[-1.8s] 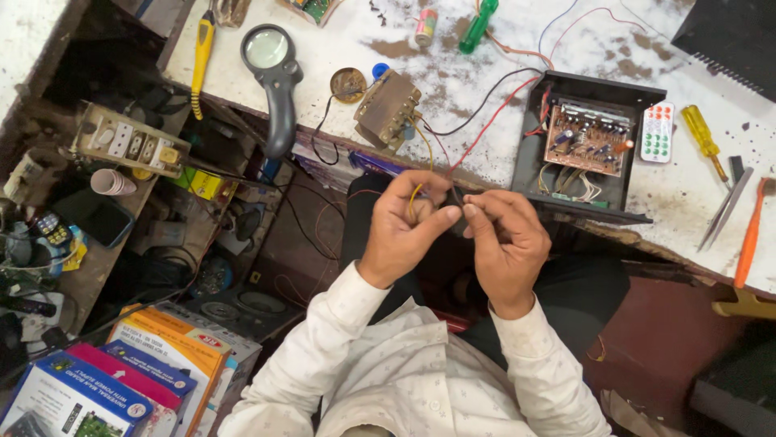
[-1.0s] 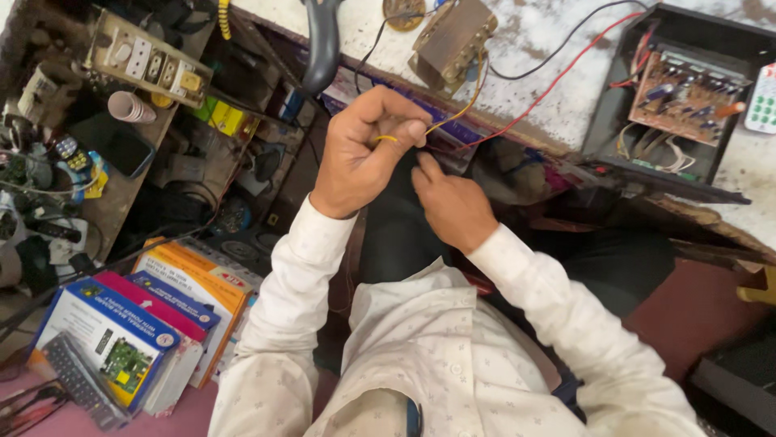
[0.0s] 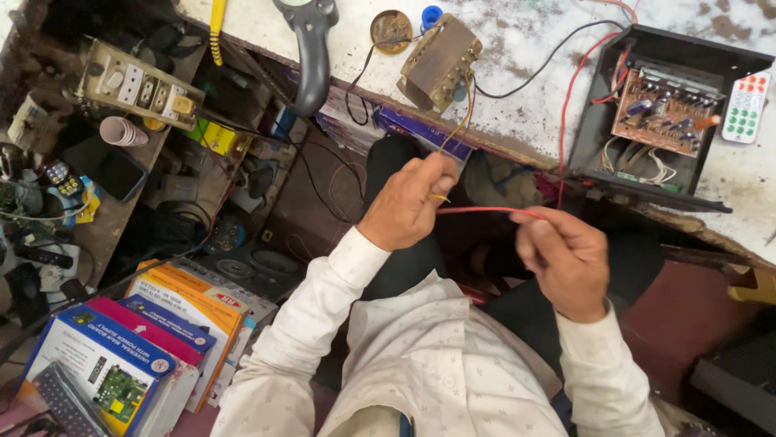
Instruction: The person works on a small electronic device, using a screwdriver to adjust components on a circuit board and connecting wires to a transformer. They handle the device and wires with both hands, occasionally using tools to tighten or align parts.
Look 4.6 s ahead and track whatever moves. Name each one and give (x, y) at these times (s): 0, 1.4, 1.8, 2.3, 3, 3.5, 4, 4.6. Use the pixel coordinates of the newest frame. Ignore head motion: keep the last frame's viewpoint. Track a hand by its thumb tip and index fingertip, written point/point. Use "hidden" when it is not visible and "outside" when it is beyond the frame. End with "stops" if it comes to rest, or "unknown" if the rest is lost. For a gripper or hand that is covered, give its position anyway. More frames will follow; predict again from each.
yellow transformer wire: (458, 131) (460, 129) (447, 119) (457, 122) (464, 120) (470, 130) stops
long red wire: (533, 212) (563, 217) (596, 281) (563, 157) (503, 228) (467, 221) (475, 239) (480, 211)
left hand: (438, 189)/(449, 178) (463, 187)/(465, 178) (430, 157)/(441, 146) (458, 168)/(464, 159) (441, 143)/(451, 145) (456, 151)/(458, 156) (451, 150)/(453, 155) (465, 166)/(467, 164)
right hand: (538, 223)/(519, 214) (597, 241)/(586, 224) (616, 306)/(605, 276) (466, 198)/(456, 181) (529, 248)/(517, 231) (477, 232)/(472, 212) (490, 202)/(489, 192) (485, 186)/(488, 179)

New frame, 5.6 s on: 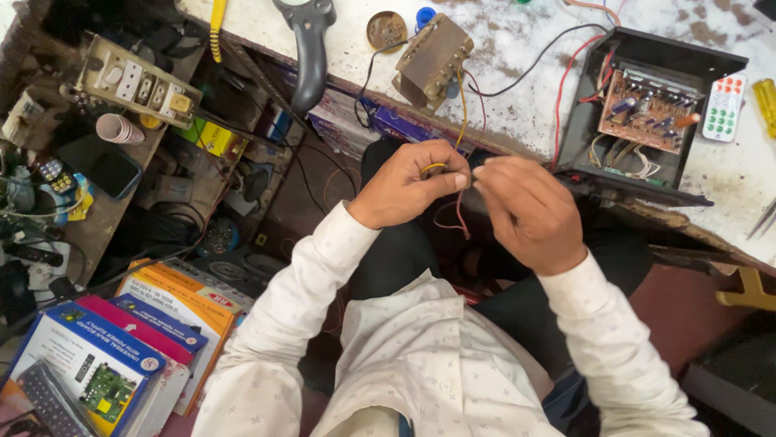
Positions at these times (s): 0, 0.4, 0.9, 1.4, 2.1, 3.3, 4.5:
yellow transformer wire: (462, 131) (464, 133) (466, 133) (451, 136) (466, 112) (472, 95) (522, 113)
long red wire: (463, 225) (454, 223) (552, 163) (553, 163) (561, 117) stops
black wire: (537, 58) (537, 58) (537, 58) (537, 58) (553, 49) (563, 80) (566, 105)
left hand: (463, 182)/(463, 181) (458, 185)/(460, 176) (458, 190)/(462, 181) (447, 201)/(457, 195) (441, 150)/(449, 144) (494, 125)/(497, 117) (489, 161)/(503, 156)
right hand: (483, 183)/(483, 171) (476, 195)/(480, 188) (476, 201)/(472, 200) (465, 203)/(467, 198) (482, 98)/(486, 97) (512, 122)/(512, 121) (488, 168)/(480, 169)

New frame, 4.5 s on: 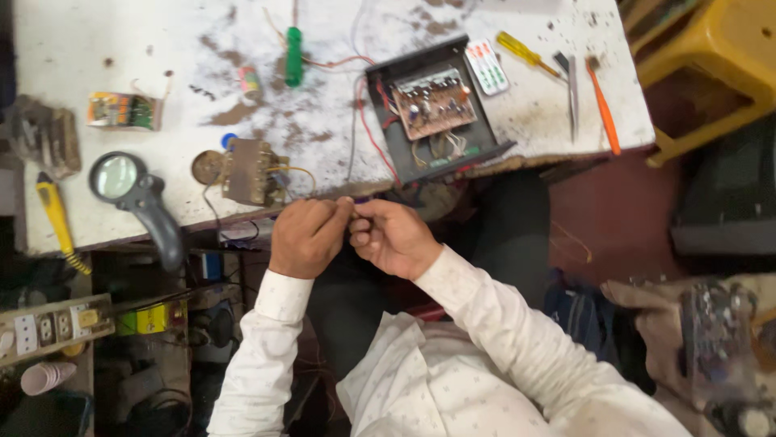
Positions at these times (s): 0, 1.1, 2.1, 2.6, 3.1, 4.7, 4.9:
yellow transformer wire: (310, 180) (280, 231) stops
black wire: (353, 146) (321, 138) stops
twisted red and yellow wire pair: (575, 243) (575, 243) (575, 243) (575, 240) (560, 235) (604, 105) (603, 123)
worn black wooden speaker box: hidden hidden (528, 154) (528, 154) (528, 154) (576, 133) (566, 132)
left hand: (346, 209)/(351, 200) (524, 239)/(544, 225) (564, 185)/(569, 175) unknown
right hand: (363, 207)/(356, 212) (542, 264)/(536, 265) (499, 220)/(499, 216) (495, 208)/(494, 208) (537, 235)/(535, 237) (591, 127)/(605, 107) (544, 156)/(560, 117)

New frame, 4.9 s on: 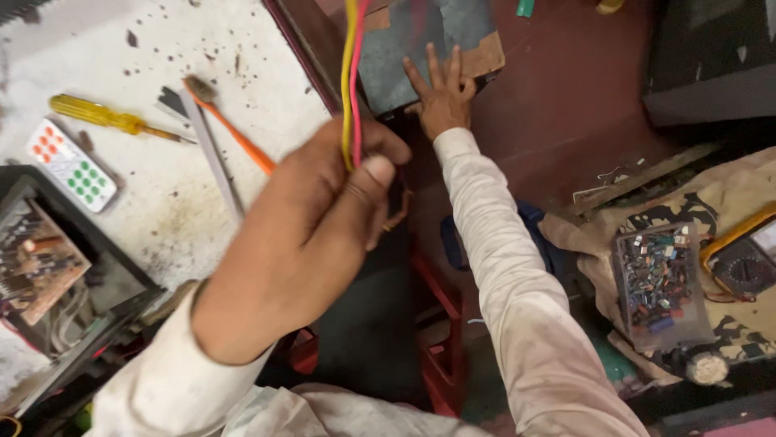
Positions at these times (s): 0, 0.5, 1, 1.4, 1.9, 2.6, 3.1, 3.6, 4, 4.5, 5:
twisted red and yellow wire pair: (353, 121) hidden hidden hidden outside outside (42, 178) outside (13, 118) (57, 64) (64, 101)
worn black wooden speaker box: (424, 51) (492, 40) (459, 53) (449, 44) (345, 119) hidden hidden hidden hidden hidden hidden
left hand: (387, 158)/(405, 157) (223, 63)/(232, 65) unknown
right hand: (403, 103)/(395, 43) (485, 76)/(494, 14) (436, 107)/(425, 59) (418, 115)/(402, 75) (361, 34)/(355, 14) outside outside outside outside outside outside

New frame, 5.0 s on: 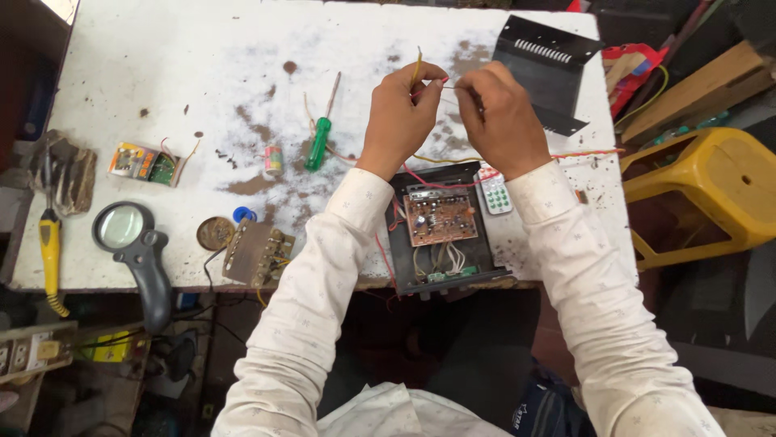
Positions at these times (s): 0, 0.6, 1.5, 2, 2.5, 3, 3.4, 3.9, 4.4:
twisted red and yellow wire pair: (485, 163) (509, 168) (500, 162) (497, 167) (475, 138) (513, 155) (496, 152) (506, 155) (510, 159)
thin red lead wire: (449, 87) (462, 91) (469, 103) (471, 98) (415, 106) (398, 117) (385, 126) stops
thin blue lead wire: hidden hidden hidden hidden hidden (381, 129) (385, 104) (389, 109) (390, 109)
left hand: (438, 83)/(440, 80) (456, 90)/(455, 88) (459, 101)/(463, 95) (462, 96)/(462, 90) (361, 65)/(368, 60) (347, 69)/(353, 58) (364, 66)/(365, 54) (380, 78)/(383, 70) (389, 79)/(391, 76)
right hand: (460, 94)/(465, 90) (473, 83)/(471, 96) (483, 94)/(476, 105) (481, 99)/(483, 93) (470, 78)/(473, 85) (383, 91)/(401, 82) (381, 78)/(389, 80) (393, 81)/(393, 82) (396, 82)/(394, 86)

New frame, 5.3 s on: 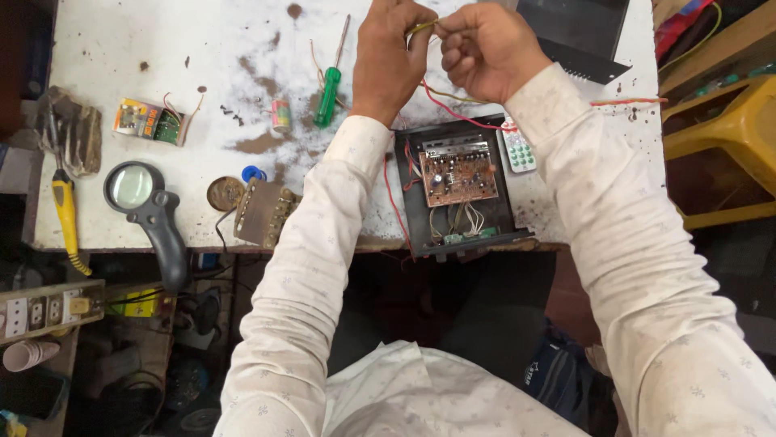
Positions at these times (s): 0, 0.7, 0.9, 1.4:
left hand: (426, 27)/(425, 21) (423, 26)/(418, 19) (407, 40)/(385, 16) (374, 38)/(343, 40)
right hand: (453, 10)/(448, 23) (441, 12)/(441, 27) outside/(481, 20) (617, 96)/(605, 101)

